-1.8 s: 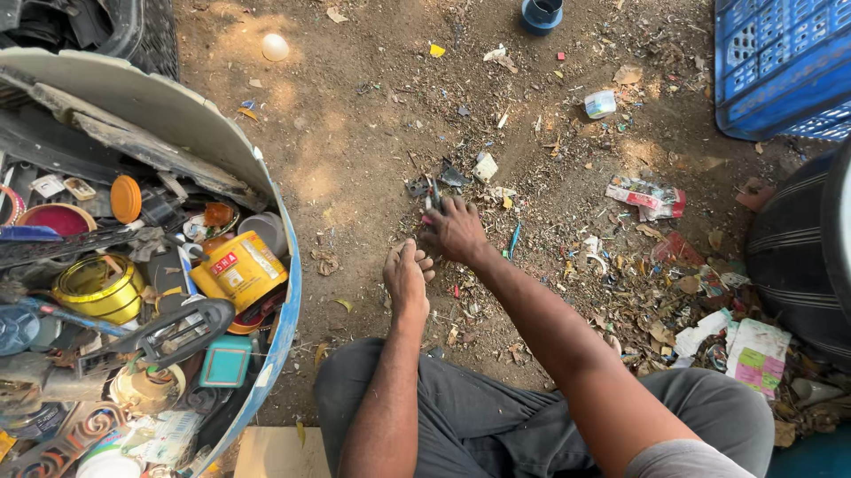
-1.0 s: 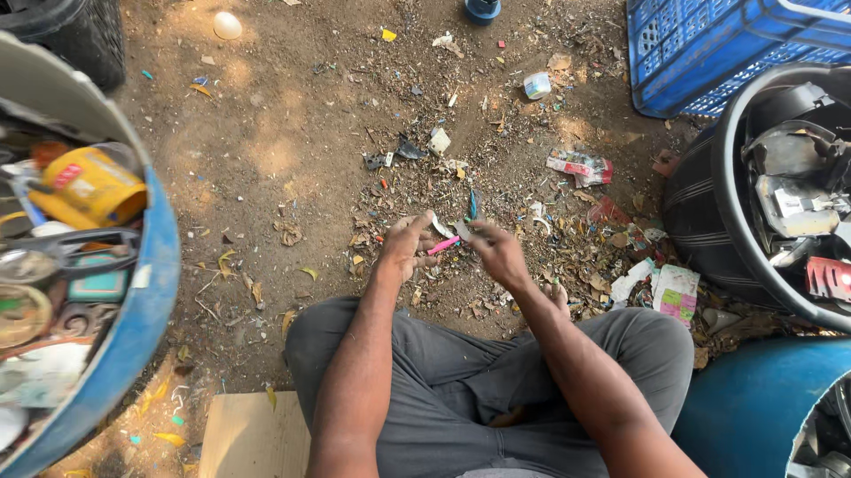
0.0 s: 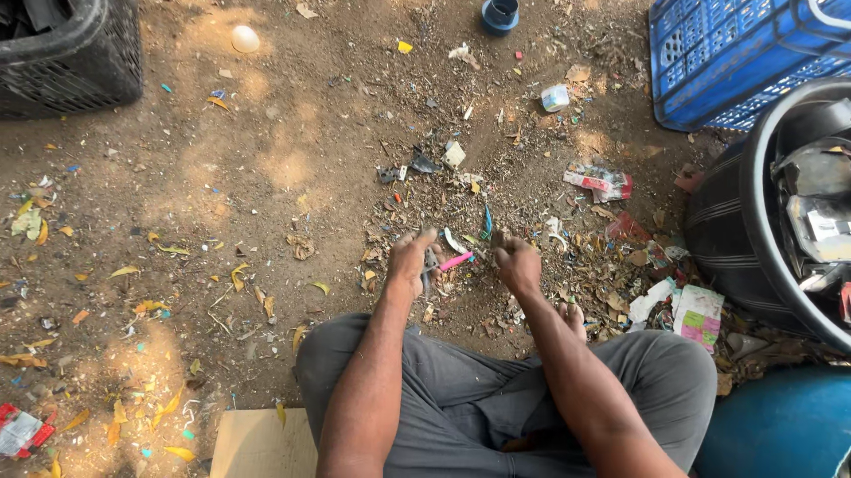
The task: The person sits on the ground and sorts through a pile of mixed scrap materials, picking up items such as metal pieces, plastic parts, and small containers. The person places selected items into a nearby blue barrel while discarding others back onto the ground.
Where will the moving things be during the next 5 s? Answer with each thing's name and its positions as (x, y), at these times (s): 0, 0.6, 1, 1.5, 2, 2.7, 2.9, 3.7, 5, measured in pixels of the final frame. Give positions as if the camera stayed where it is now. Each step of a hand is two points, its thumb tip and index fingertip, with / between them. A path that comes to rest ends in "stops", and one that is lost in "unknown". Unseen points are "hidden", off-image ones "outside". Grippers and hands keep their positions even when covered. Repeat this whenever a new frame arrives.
pink plastic tube: (455, 262) (439, 241) (420, 239) (405, 237) (395, 239) (374, 243) (372, 246) (378, 251) (360, 253)
black plastic shard: (424, 163) (424, 163) (424, 163) (424, 163) (424, 163) (415, 178) (413, 182) (402, 234) (372, 222)
flat grey plastic shard: (431, 259) (431, 244) (431, 235) (411, 228) (396, 228) (385, 231) (382, 231) hidden hidden
blue plastic strip: (487, 220) (487, 220) (498, 219) (506, 237) stops
left hand: (434, 235)/(434, 235) (442, 239)/(434, 232) (436, 240)/(433, 230) (420, 231)/(415, 223) (374, 220)/(382, 218) (376, 223)/(379, 219) (368, 223)/(375, 220) (354, 221)/(373, 216) (328, 221)/(344, 208)
right hand: (492, 248)/(491, 247) (473, 230)/(472, 228) (498, 227)/(501, 230) (521, 231)/(514, 231) (426, 218)/(422, 212) (380, 193)/(370, 183) (412, 195)/(402, 176) (440, 172)/(437, 167) (415, 223)/(419, 221)

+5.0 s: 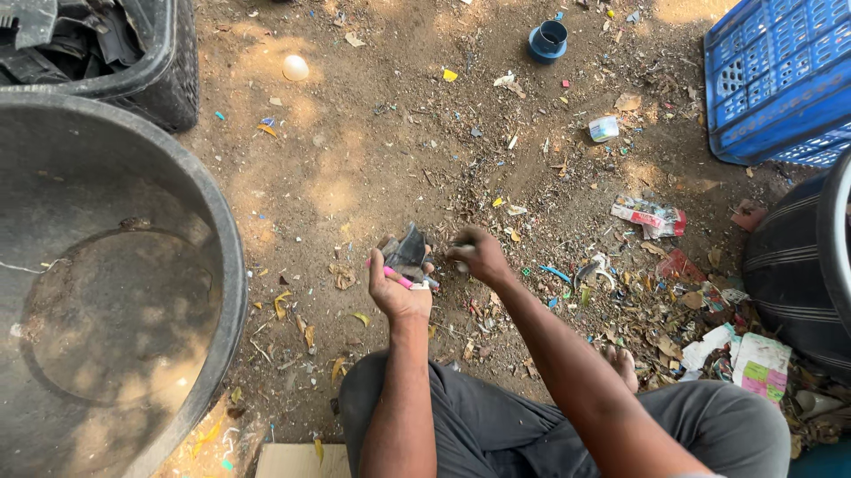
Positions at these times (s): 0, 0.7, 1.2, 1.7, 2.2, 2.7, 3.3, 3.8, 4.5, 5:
pink plastic tube: (398, 278) (82, 293) (21, 352) stops
black plastic shard: (411, 247) (257, 250) (122, 252) stops
white square plastic piece: hidden (138, 217) (52, 281) stops
left hand: (373, 250)/(387, 236) (77, 370)/(105, 340) (412, 266)/(414, 268) (469, 251)/(441, 235) (494, 216)/(458, 196) (496, 215)/(497, 202) (539, 261)/(534, 250) (489, 298)/(494, 301) (487, 294)/(490, 298) (492, 286)/(491, 284)
right hand: (455, 249)/(458, 247) (319, 259)/(330, 208) (592, 308)/(596, 287) (559, 298)/(564, 275) (573, 298)/(576, 279) (615, 271)/(617, 261) (587, 275)/(580, 257) (591, 278)/(593, 268) (590, 262)/(594, 267) (547, 269)/(544, 269)

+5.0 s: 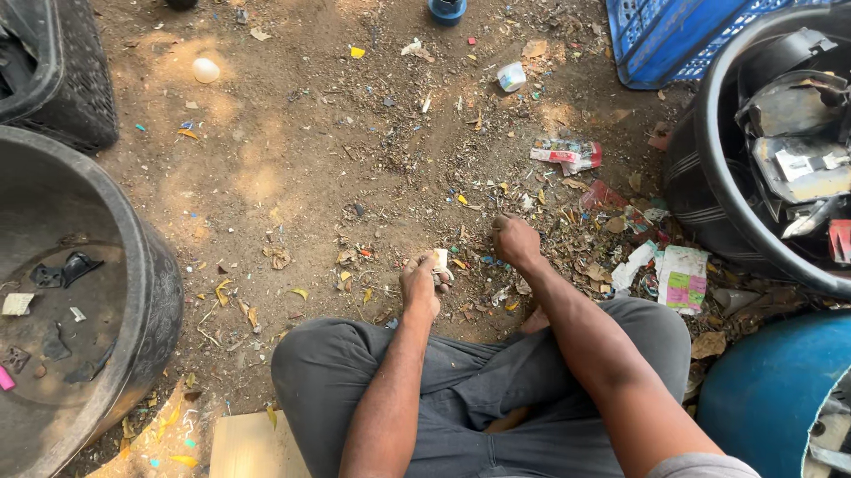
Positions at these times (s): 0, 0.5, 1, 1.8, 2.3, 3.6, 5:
red rectangular plate: (602, 197) (602, 197) (602, 197) (602, 197) (602, 197) (602, 197) (551, 195)
left hand: (431, 252)/(432, 251) (419, 254)/(423, 250) (295, 251)/(302, 261) (456, 246)/(424, 252) (307, 204)/(275, 214) (518, 283)/(536, 239) (563, 203)/(558, 206)
right hand: (488, 228)/(488, 230) (456, 242)/(459, 247) (456, 251)/(459, 243) (506, 281)/(482, 266) (496, 295)/(491, 266) (526, 241)/(526, 221) (558, 207)/(553, 196)

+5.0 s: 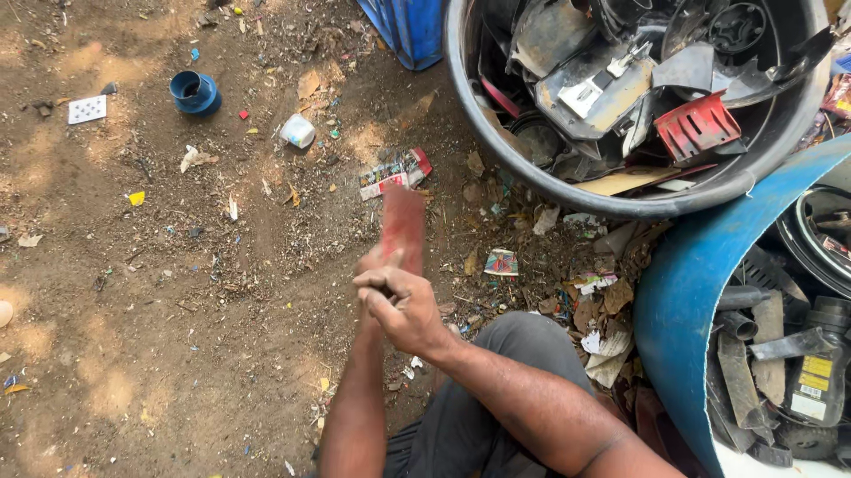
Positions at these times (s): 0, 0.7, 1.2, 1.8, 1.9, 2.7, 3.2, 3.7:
red rectangular plate: (403, 228) (396, 262) stops
red and white wrapper: (395, 173) (395, 173) (395, 173) (395, 173) (395, 173) (430, 242) (457, 297) hidden
left hand: (405, 244)/(405, 245) (481, 244)/(476, 239) (400, 272)/(401, 267) (263, 381)/(268, 380) (263, 376)/(270, 377) (268, 357)/(285, 338) outside outside
right hand: (365, 293)/(356, 282) (351, 300)/(343, 290) (339, 292)/(333, 284) (383, 221)/(364, 212) (414, 220)/(401, 209) (512, 252)/(503, 230) (375, 350)/(369, 327) (373, 334)/(374, 317)

